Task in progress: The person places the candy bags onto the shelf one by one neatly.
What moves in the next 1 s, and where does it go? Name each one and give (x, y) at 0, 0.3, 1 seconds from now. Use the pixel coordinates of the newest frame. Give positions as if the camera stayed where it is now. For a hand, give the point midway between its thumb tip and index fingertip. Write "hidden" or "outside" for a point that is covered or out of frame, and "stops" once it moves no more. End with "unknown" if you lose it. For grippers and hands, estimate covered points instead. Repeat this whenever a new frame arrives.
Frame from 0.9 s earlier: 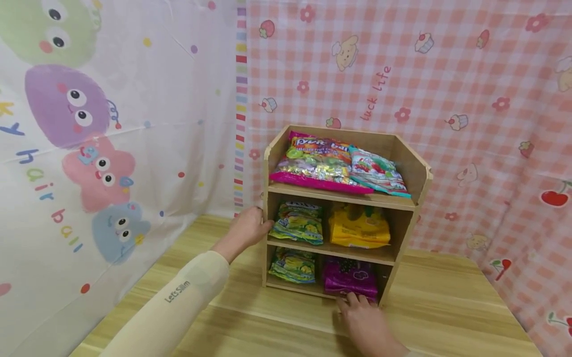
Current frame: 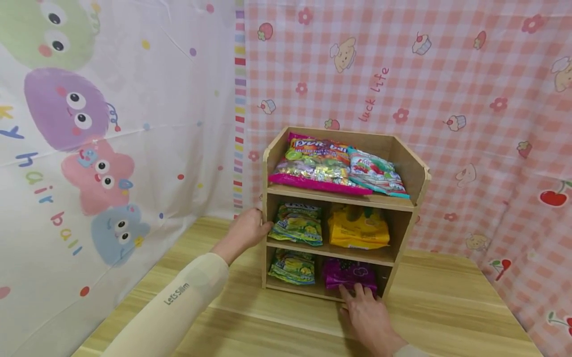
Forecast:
right hand: (337, 292) (337, 295) (344, 304)

